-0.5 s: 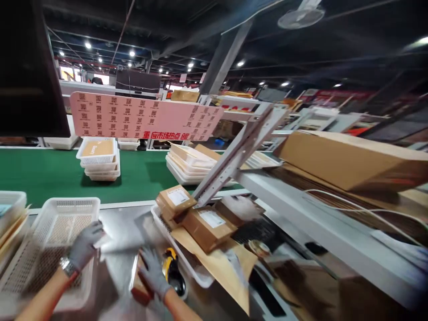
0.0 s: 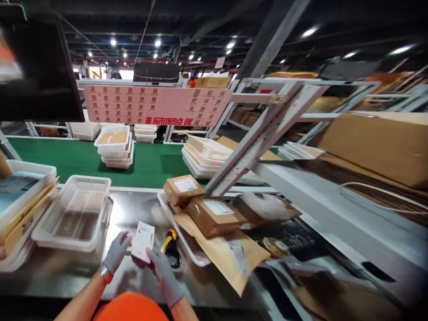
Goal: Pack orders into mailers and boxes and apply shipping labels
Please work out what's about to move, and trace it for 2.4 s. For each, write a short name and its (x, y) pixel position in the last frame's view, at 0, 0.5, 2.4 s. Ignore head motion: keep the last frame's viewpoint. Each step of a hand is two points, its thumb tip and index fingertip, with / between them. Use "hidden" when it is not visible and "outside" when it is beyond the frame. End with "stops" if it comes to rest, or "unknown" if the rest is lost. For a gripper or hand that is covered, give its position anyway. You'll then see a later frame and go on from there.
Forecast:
small cardboard box with white label: (142, 243) (149, 254) (147, 254)
left hand: (134, 241)/(135, 238) (155, 267)/(152, 267) (153, 266)/(150, 265)
right hand: (145, 248)/(141, 249) (166, 274)/(158, 272) (163, 276)/(157, 277)

